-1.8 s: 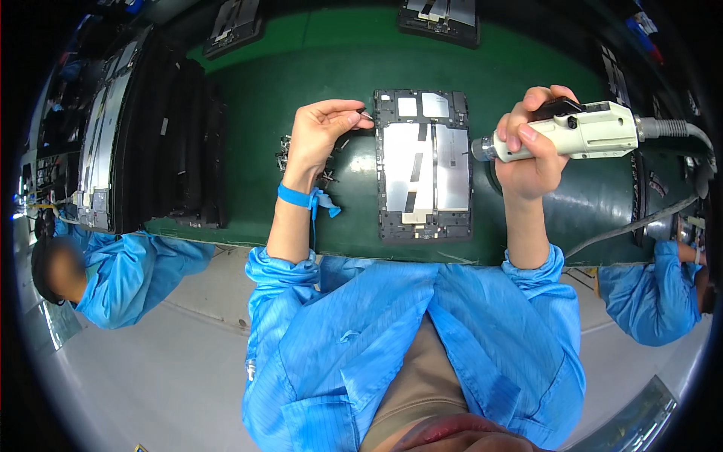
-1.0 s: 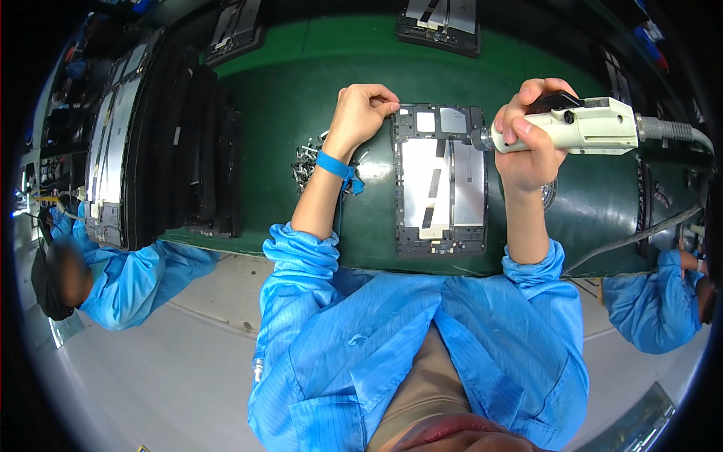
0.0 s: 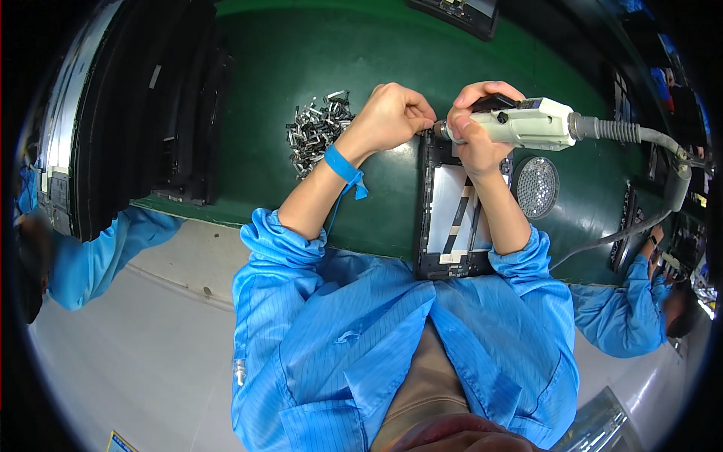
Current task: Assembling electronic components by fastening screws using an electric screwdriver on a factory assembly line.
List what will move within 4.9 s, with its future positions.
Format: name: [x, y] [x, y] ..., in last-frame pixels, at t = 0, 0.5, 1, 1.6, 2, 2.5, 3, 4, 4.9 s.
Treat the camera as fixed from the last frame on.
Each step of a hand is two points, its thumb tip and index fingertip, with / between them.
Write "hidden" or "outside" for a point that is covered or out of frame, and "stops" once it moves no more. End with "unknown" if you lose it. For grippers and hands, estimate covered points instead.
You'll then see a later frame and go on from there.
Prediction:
white electric screwdriver: [517, 125] [515, 127] [506, 124] [609, 147] [638, 173] [676, 244] [677, 264] [612, 232] [600, 211]
black tablet chassis with silver panels: [458, 205] [458, 205] [458, 205] [458, 205] [496, 190] [505, 17] outside stops
black tablet chassis with silver panels: hidden hidden hidden [627, 101] [627, 101] [627, 101] [611, 94] [493, 186] [481, 177]
left hand: [424, 121]/[429, 119] [425, 123]/[429, 118] [424, 121]/[429, 118] [418, 215]/[399, 200] [447, 222]/[430, 167] [483, 15]/outside [590, 96]/[572, 86] [429, 217]/[407, 171] [425, 319]/[413, 314]
right hand: [463, 118]/[486, 80] [460, 118]/[484, 82] [443, 114]/[465, 84] [567, 119]/[603, 92] [622, 144]/[652, 127] [677, 248]/[688, 223] [687, 239]/[690, 243] [596, 214]/[618, 203] [576, 195]/[596, 184]

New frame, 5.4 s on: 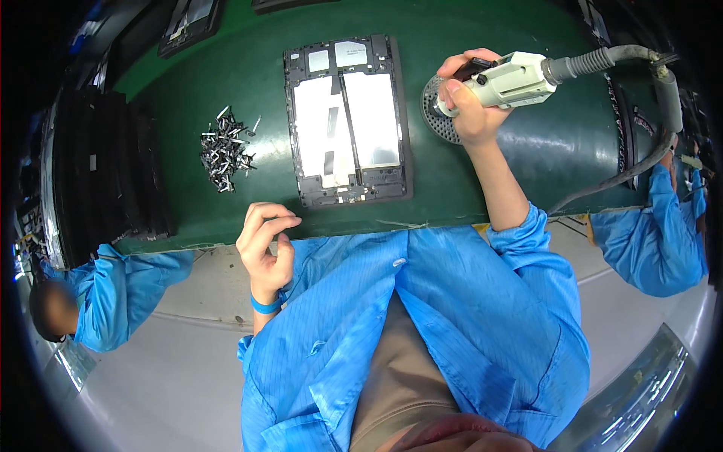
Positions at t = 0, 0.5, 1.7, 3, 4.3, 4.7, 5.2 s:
white electric screwdriver: [503, 82] [496, 83] [536, 71] [346, 37] [344, 45] stops
small black and silver bracket: hidden hidden [272, 70] [312, 96] stops
left hand: [287, 240]/[293, 221] [273, 213]/[279, 210] [266, 73]/[268, 72] [318, 93]/[316, 96] stops
right hand: [453, 84]/[469, 53] [442, 87]/[452, 55] [482, 59]/[508, 21] [299, 58]/[304, 19] [301, 64]/[308, 22] stops

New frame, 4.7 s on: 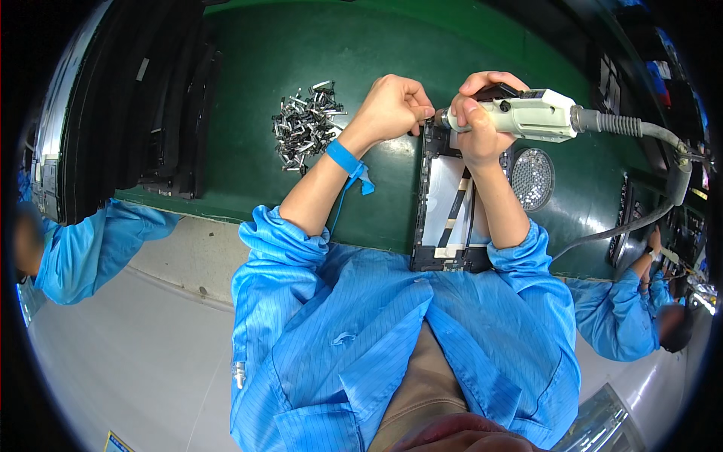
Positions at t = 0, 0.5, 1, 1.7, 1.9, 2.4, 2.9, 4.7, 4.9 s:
white electric screwdriver: [517, 116] [520, 117] [523, 120] [547, 121] [556, 128] [556, 128] [557, 129] hidden [567, 139]
small black and silver bracket: [432, 120] [433, 119] [433, 118] [440, 93] stops
left hand: [429, 112]/[427, 116] [431, 113]/[427, 113] [430, 111]/[428, 113] [422, 102]/[421, 102] [439, 124]/[440, 112] [441, 121]/[439, 116] stops
right hand: [467, 101]/[493, 73] [470, 103]/[496, 73] [473, 102]/[501, 73] [500, 104]/[529, 74] [508, 107]/[542, 78] unknown

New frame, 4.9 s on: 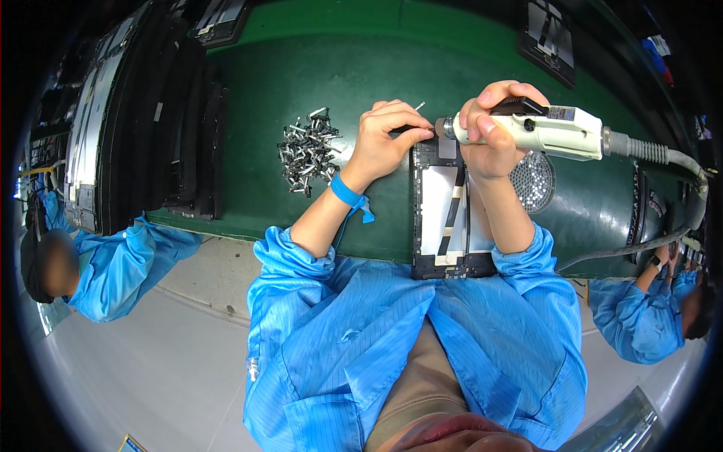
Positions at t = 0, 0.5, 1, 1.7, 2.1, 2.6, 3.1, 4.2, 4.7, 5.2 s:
white electric screwdriver: [535, 130] [535, 128] [535, 129] [538, 134] [543, 138] [543, 138] [562, 157] [560, 154] [555, 153] [553, 152]
right hand: [486, 117]/[518, 80] [483, 122]/[514, 80] [483, 123]/[511, 79] [488, 123]/[521, 84] [493, 127]/[527, 88] [492, 123]/[527, 86] [517, 146]/[560, 106] [512, 143]/[554, 100] [504, 142]/[548, 99] [502, 141]/[545, 96]

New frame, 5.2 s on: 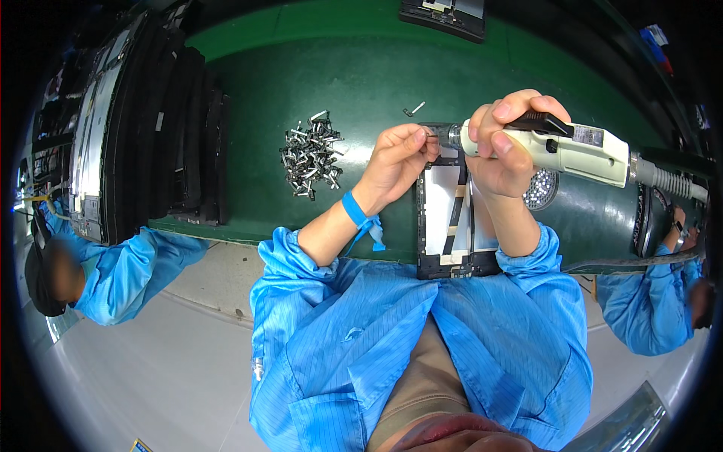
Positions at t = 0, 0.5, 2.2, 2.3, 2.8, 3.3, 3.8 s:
white electric screwdriver: [554, 148] [554, 149] [576, 141] [577, 142] [581, 143] [533, 115] [497, 113]
small black and silver bracket: [415, 110] [415, 110] [411, 104] [416, 113] [413, 119] [425, 127] [420, 131]
left hand: [419, 132]/[430, 138] [418, 135]/[430, 135] [410, 108]/[408, 103] [412, 112]/[412, 111] [409, 116]/[408, 111] [416, 126]/[415, 119] [417, 124]/[419, 123]
right hand: [501, 139]/[543, 91] [501, 141]/[544, 93] [527, 125]/[568, 87] [530, 125]/[569, 88] [533, 126]/[572, 85] [477, 114]/[498, 68] [449, 113]/[465, 76]

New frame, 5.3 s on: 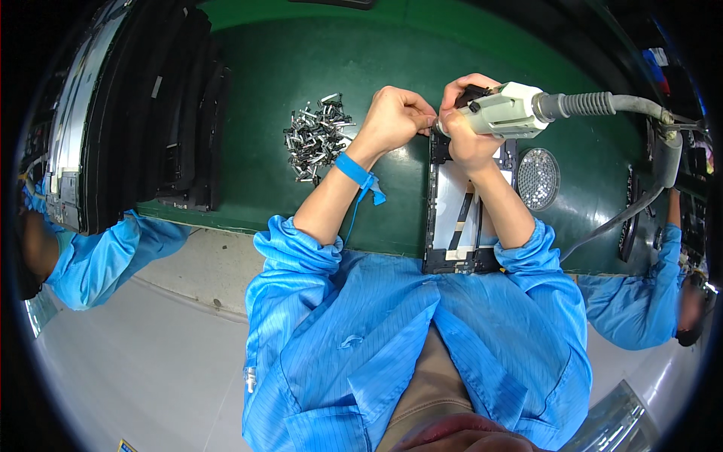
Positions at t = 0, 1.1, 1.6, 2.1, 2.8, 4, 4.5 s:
white electric screwdriver: [499, 113] [629, 127] [655, 157] [656, 162] [604, 179] [592, 203] [602, 202]
black tablet chassis with silver panels: [468, 201] [506, 91] [544, 12] stops
black tablet chassis with silver panels: [337, 2] [337, 2] [337, 2] outside [466, 175] [448, 163] [448, 163]
left hand: [432, 120]/[432, 119] [456, 107]/[432, 58] outside outside [426, 213]/[407, 181] [401, 185]/[394, 160] [398, 185]/[393, 160]
right hand: [445, 109]/[460, 79] [648, 190]/[644, 98] [666, 204]/[654, 113] [659, 182]/[655, 119] [578, 164]/[598, 150] [562, 191]/[585, 177] [578, 185]/[597, 178]

